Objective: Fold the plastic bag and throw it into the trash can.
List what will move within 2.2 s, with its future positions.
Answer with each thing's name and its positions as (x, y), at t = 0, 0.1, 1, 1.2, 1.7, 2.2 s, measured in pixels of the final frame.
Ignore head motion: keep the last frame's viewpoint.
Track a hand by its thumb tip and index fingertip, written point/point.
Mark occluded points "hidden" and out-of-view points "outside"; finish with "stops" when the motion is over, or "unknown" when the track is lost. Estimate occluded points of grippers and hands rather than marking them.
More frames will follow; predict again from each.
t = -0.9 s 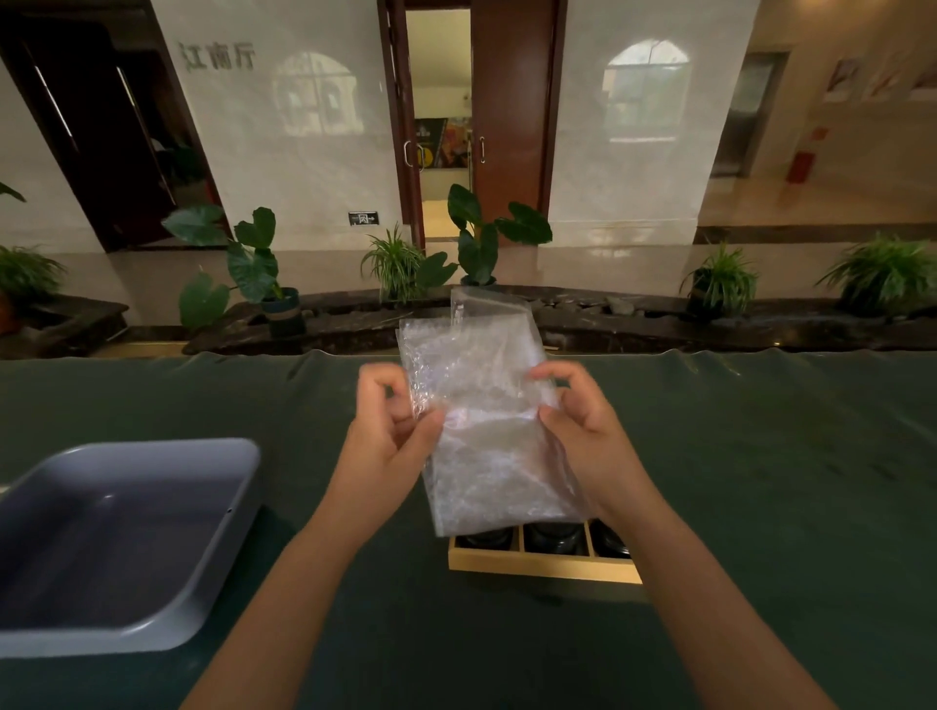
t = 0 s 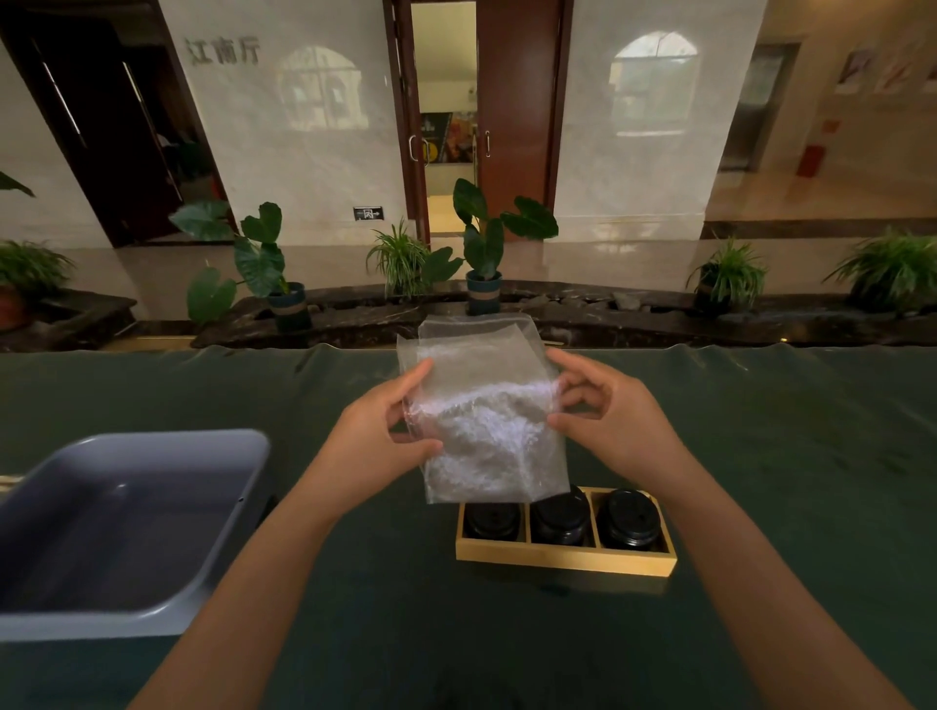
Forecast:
clear plastic bag: (485, 411) (485, 409) (683, 573) outside outside outside
left hand: (442, 442)/(431, 349) (439, 440)/(434, 364) (634, 553)/(644, 532) (822, 697)/(827, 671) outside outside
right hand: (545, 420)/(545, 343) (545, 420)/(541, 343) (769, 608)/(766, 583) outside outside outside

